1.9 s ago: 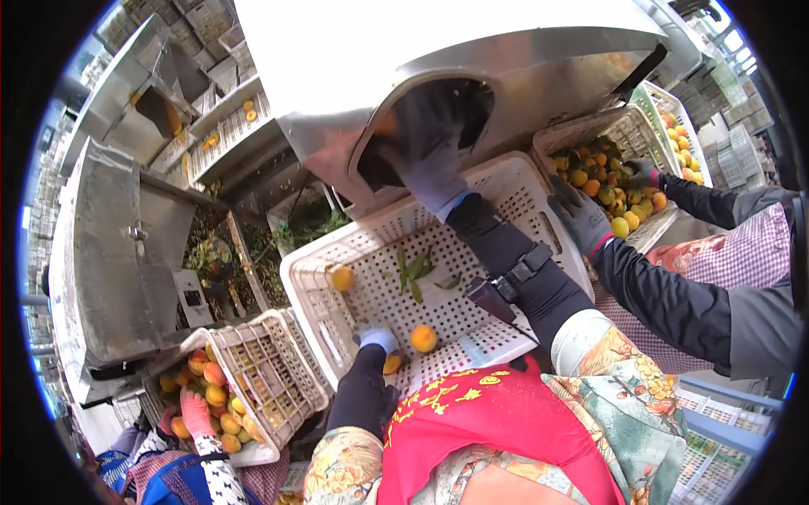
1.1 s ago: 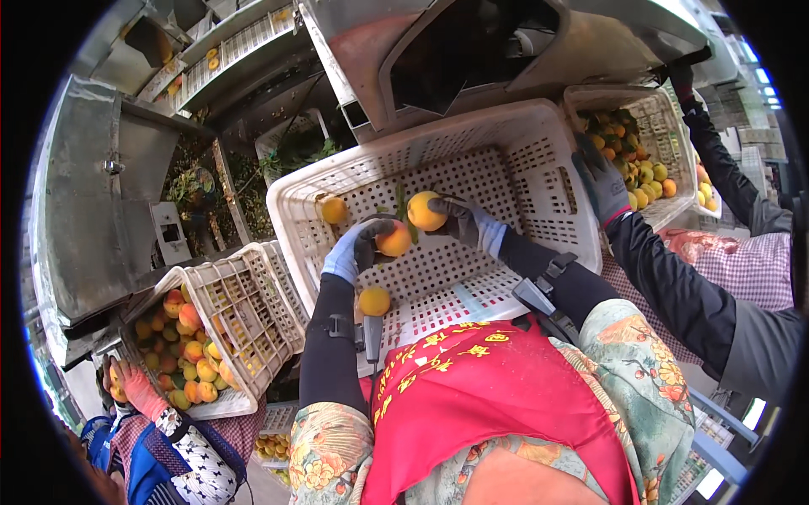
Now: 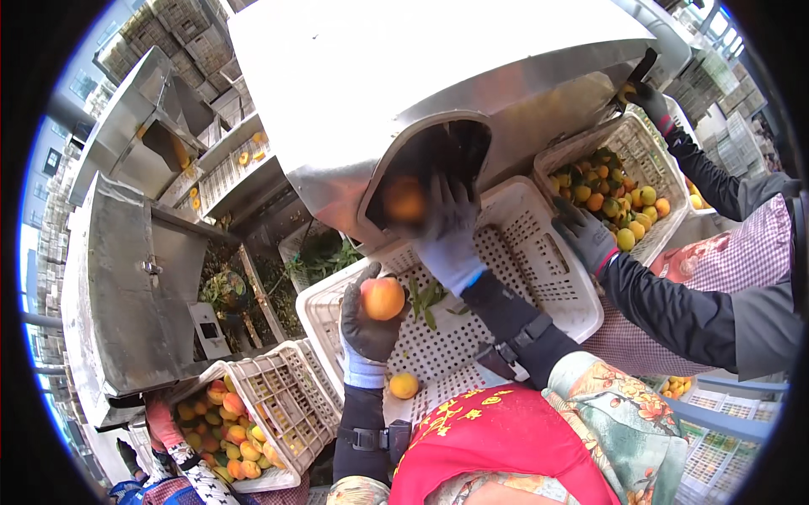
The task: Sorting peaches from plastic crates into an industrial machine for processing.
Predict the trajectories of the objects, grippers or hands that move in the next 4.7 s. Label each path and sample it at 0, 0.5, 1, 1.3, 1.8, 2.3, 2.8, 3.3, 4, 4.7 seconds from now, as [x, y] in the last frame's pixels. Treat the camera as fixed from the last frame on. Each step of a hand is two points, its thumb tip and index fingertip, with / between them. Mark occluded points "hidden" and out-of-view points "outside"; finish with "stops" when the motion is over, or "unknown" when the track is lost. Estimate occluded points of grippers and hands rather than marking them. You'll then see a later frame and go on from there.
red-orange peach: [382, 298] [398, 282] [417, 255] [393, 178] hidden hidden hidden hidden hidden hidden
large yellow-orange peach: [403, 385] [403, 385] [403, 385] [403, 385] [411, 380] [418, 375] [387, 314] [373, 288] [381, 284] [418, 243]
yellow creased peach: [357, 306] [357, 306] [357, 306] [357, 306] [357, 306] [368, 303] [423, 289] [415, 259] hidden hidden
left hand: [349, 291]/[375, 268] [381, 300]/[364, 249] [382, 261]/[400, 235] [428, 353]/[410, 344] [423, 387]/[423, 377] [440, 363]/[434, 354] [360, 322]/[398, 276] [327, 297]/[366, 260] [353, 286]/[375, 264] [366, 249]/[400, 228]
right hand: [397, 225]/[431, 170] [394, 315]/[407, 239] [410, 298]/[429, 215] [391, 197]/[419, 143] [387, 311]/[395, 303] [365, 300]/[370, 298] [443, 298]/[409, 257] [407, 292]/[417, 217] [399, 256]/[404, 186] [401, 270]/[439, 192]

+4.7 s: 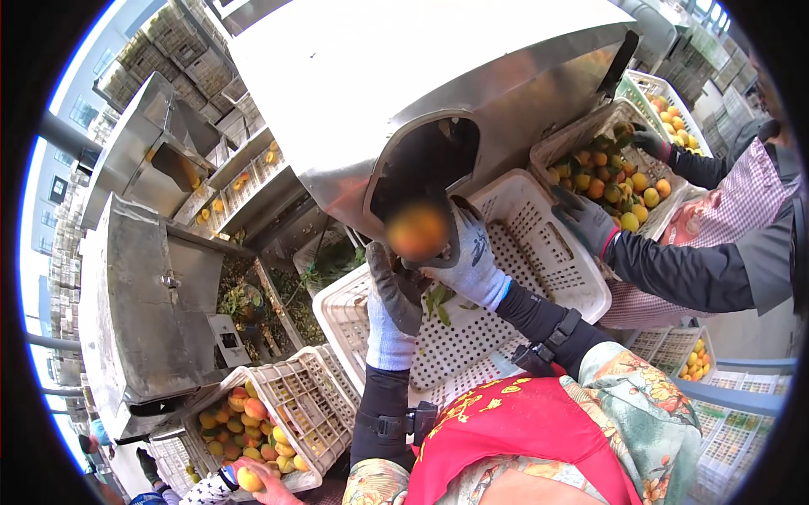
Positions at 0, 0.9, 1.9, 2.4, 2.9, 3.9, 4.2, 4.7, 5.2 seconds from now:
white perforated plastic crate: [461, 293] [463, 299] [449, 331] [368, 322] [294, 329] [164, 300] stops
beige crate of leafy peaches: [609, 177] [609, 177] [609, 177] [609, 177] [609, 177] [609, 177] [609, 177] [564, 245] [541, 252]
left hand: [373, 248]/[403, 228] [377, 380]/[333, 363] [366, 431]/[350, 407] outside/[264, 481] outside [392, 391]/[366, 383] [462, 327]/[452, 313] [497, 297]/[473, 294] [491, 291]/[482, 291]
right hand: [407, 265]/[436, 189] [549, 275]/[568, 237] [568, 327]/[572, 315] [529, 340]/[522, 331] [490, 343]/[481, 338] [282, 404]/[270, 396] [512, 247]/[494, 234] [596, 189]/[598, 175] [579, 205]/[582, 194]

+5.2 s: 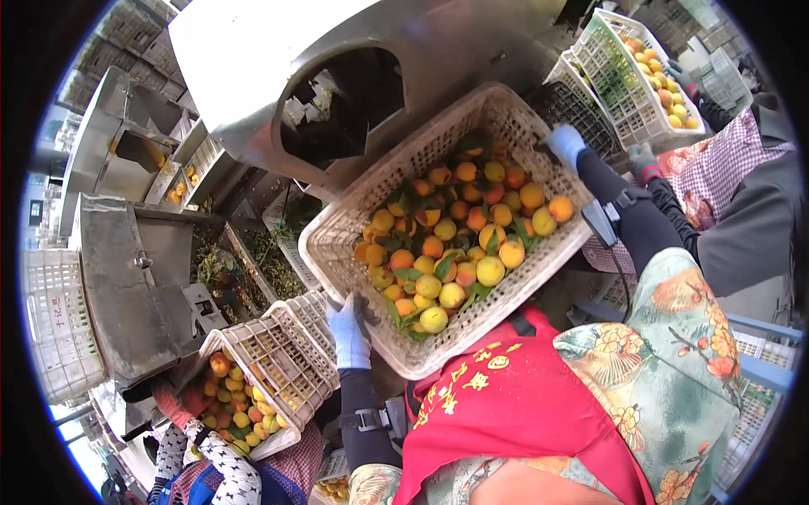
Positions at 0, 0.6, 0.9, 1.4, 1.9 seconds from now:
beige crate of leafy peaches: [449, 234] [438, 248] stops
left hand: [353, 293]/[346, 290] [390, 257]/[350, 248] [432, 268]/[404, 253] [442, 312]/[429, 282] [399, 303]/[394, 292]
right hand: [539, 157]/[548, 141] [426, 213]/[434, 178] [441, 282]/[431, 246] [433, 221]/[443, 194] [465, 278]/[449, 258]

